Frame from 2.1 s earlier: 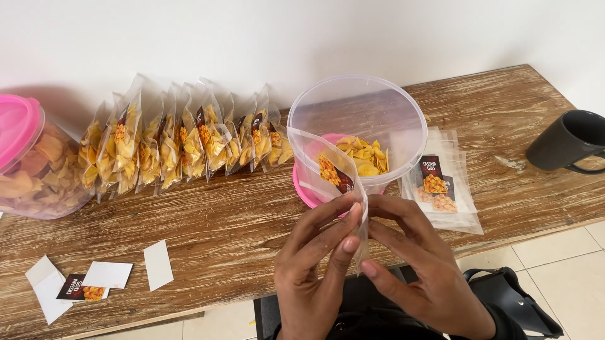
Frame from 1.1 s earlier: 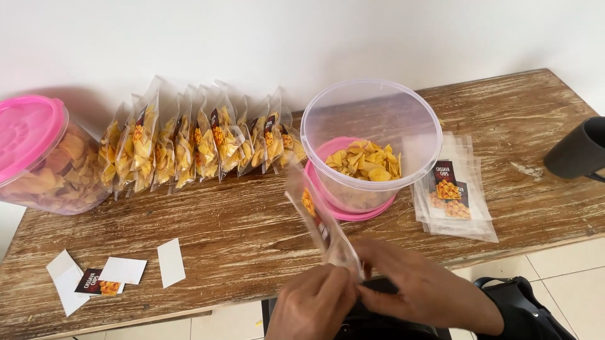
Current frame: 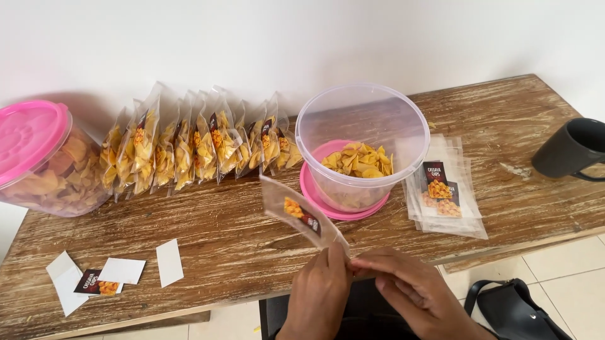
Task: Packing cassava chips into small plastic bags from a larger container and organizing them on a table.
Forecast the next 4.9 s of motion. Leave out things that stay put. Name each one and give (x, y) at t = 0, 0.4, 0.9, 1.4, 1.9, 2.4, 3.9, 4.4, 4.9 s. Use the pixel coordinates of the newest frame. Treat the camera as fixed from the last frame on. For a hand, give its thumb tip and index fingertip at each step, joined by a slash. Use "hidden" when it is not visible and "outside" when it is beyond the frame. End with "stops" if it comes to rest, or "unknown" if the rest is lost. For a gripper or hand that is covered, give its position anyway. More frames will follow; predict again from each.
clear labeled cassava chip bag: (302, 215) (300, 215) (343, 207) (263, 91) (301, 99) (290, 120) (314, 114) (322, 103) (302, 99)
open clear plastic tub of chips: (360, 147) (360, 147) (360, 147) (360, 147) (369, 146) (368, 152) (353, 138) stops
handful of yellow cassava chips: hidden hidden hidden hidden hidden (350, 144) (357, 91) (347, 67) (304, 82)
left hand: (343, 260)/(340, 263) (347, 258)/(343, 270) (392, 263)/(403, 234) (303, 101)/(248, 55) (343, 101)/(318, 62) (337, 134)/(312, 82) (358, 124)/(332, 82) (363, 107)/(329, 67) (341, 102)/(302, 55)
right hand: (378, 281)/(353, 263) (380, 281)/(352, 252) (386, 272)/(359, 201) (365, 89)/(361, 102) (347, 171)/(352, 153) (349, 156)/(342, 142) (352, 84)/(356, 60) (349, 27)/(343, 31) outside/(349, 29)

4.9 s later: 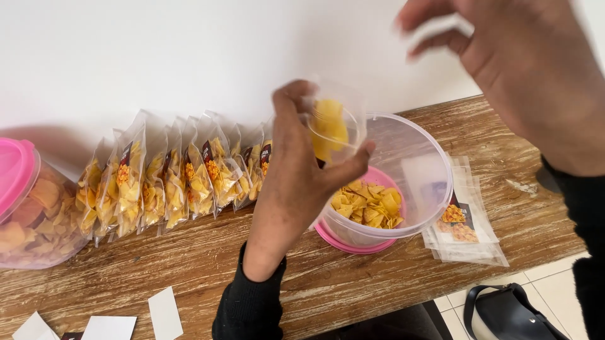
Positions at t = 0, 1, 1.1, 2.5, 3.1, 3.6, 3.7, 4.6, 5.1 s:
clear labeled cassava chip bag: (326, 146) (309, 174) (312, 174) (319, 175) (347, 165) (346, 172) (342, 171) (342, 170) (343, 163)
handful of yellow cassava chips: hidden hidden hidden (399, 153) (387, 150) (356, 150) (351, 149) (353, 167) (350, 165)
left hand: (374, 150)/(323, 96) (349, 196)/(318, 147) (349, 196)/(313, 145) (386, 190)/(361, 122) (397, 190)/(363, 129) (388, 182)/(348, 125) (384, 179)/(342, 119) (385, 184)/(348, 120) (367, 190)/(339, 123)
right hand: (423, 12)/(380, 67) (351, 209)/(339, 195) (350, 199)/(345, 192) (385, 157)/(377, 138) (379, 124)/(378, 118) (403, 111)/(365, 99) (421, 102)/(368, 115) (415, 164)/(366, 154) (407, 135)/(389, 135)

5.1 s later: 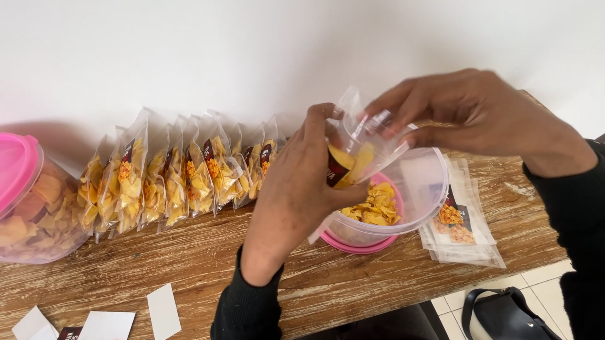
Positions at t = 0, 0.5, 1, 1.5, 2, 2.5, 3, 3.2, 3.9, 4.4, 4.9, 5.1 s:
clear labeled cassava chip bag: (345, 161) (319, 175) (320, 171) (320, 172) (337, 168) (343, 154) (346, 152) (340, 201) (301, 301) outside (224, 293) (173, 159)
handful of yellow cassava chips: hidden hidden hidden (383, 152) (367, 121) (354, 133) (344, 143) hidden hidden hidden hidden hidden
left hand: (368, 188)/(342, 122) (349, 200)/(323, 154) (341, 194)/(319, 156) (343, 194)/(316, 146) (365, 188)/(338, 139) (383, 173)/(336, 117) (394, 176)/(304, 116) (386, 275)/(258, 164) (301, 287)/(293, 287) (279, 323)/(276, 317) (164, 272)/(183, 259) (112, 185)/(43, 163)
right hand: (408, 134)/(390, 134) (364, 233)/(335, 211) (362, 231)/(360, 223) (383, 164)/(374, 163) (384, 131)/(361, 118) (396, 97)/(375, 96) (385, 156)/(385, 142) (407, 211)/(396, 202) (317, 282)/(310, 267) (295, 327)/(290, 319) outside/(211, 241) (159, 185)/(191, 122)

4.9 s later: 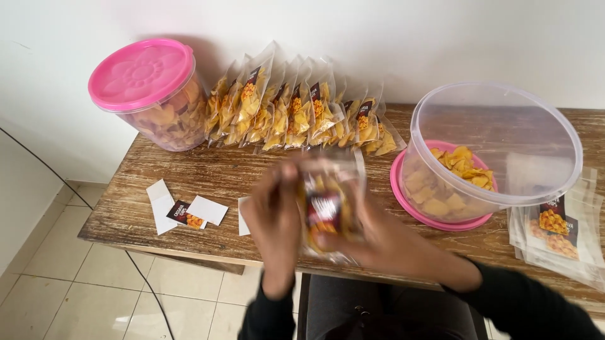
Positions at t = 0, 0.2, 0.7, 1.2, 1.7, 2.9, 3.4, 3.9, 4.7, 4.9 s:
clear labeled cassava chip bag: (329, 206) (315, 83) (277, 97) (292, 93) stops
clear labeled cassava chip bag: (553, 217) (553, 217) (553, 217) (553, 217) (560, 225) outside outside outside outside (598, 216)
left hand: (290, 171)/(304, 168) (256, 97)/(226, 61) (249, 117)/(250, 84) (332, 126)/(346, 91) (552, 261)/(559, 239) outside outside outside outside outside
right hand: (322, 235)/(329, 161) (301, 101)/(335, 55) (261, 75)/(292, 58) (362, 119)/(367, 83) (593, 276)/(578, 257) outside outside outside (601, 285)/outside outside

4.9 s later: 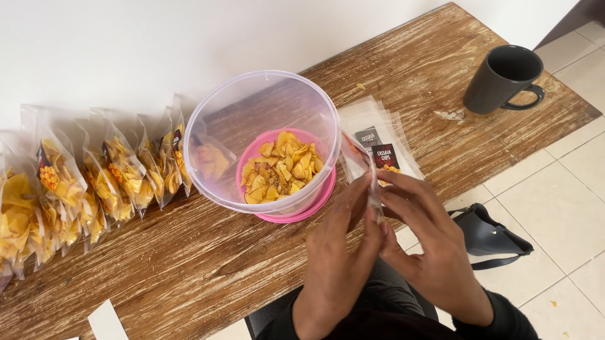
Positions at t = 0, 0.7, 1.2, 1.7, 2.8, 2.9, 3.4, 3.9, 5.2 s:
clear labeled cassava chip bag: (362, 161) (375, 181) (365, 143) (356, 133) (168, 125) (171, 124) (174, 148) (200, 152) (190, 181)
open clear plastic tub of chips: (266, 147) (266, 147) (266, 147) (266, 147) (291, 147) (294, 152) (277, 153) (253, 165) (302, 152)
handful of yellow cassava chips: hidden hidden hidden hidden hidden hidden (269, 169) (251, 97) hidden
left hand: (375, 213)/(368, 179) (369, 224)/(368, 238) (399, 223)/(391, 222) (413, 184)/(400, 182) (211, 125)/(148, 72) (217, 130)/(158, 73) (210, 151)/(182, 102) (249, 163)/(205, 98) (226, 208)/(203, 126)
right hand: (380, 225)/(374, 192) (408, 208)/(416, 217) (420, 260)/(418, 194) (455, 199)/(433, 153) (294, 199)/(268, 172) (295, 200)/(270, 175) (275, 191)/(269, 184) (248, 116)/(231, 95) (284, 206)/(278, 193)

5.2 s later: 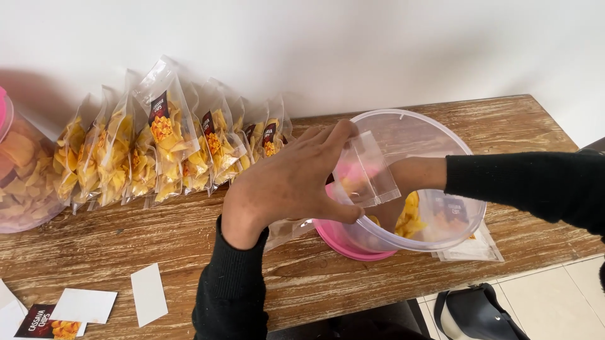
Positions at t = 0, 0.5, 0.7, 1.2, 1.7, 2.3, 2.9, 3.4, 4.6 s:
clear labeled cassava chip bag: (338, 181) (347, 164) (354, 151) (365, 161) (373, 161) (375, 162) (354, 167) (347, 162) (360, 158)
open clear plastic tub of chips: (405, 185) (408, 187) (416, 188) (416, 188) (416, 188) (416, 188) (416, 188) (385, 176) (403, 183)
handful of yellow cassava chips: hidden (403, 150) (451, 100) (437, 114) (444, 117) (429, 137) (361, 155) (352, 152) (367, 165)
left hand: (360, 217)/(358, 134) (370, 194)/(357, 123) (390, 189)/(374, 98) (410, 189)/(396, 104) (430, 190)/(411, 103) (426, 194)/(410, 107) (390, 183)/(372, 118) (375, 182)/(360, 120) (396, 199)/(370, 103)
right hand: (375, 230)/(366, 215) (410, 147)/(389, 140) (460, 99)/(440, 85) (447, 114)/(431, 93) (455, 115)/(443, 93) (445, 138)/(424, 126) (451, 178)/(425, 181) (370, 211)/(352, 190) (457, 119)/(435, 95)

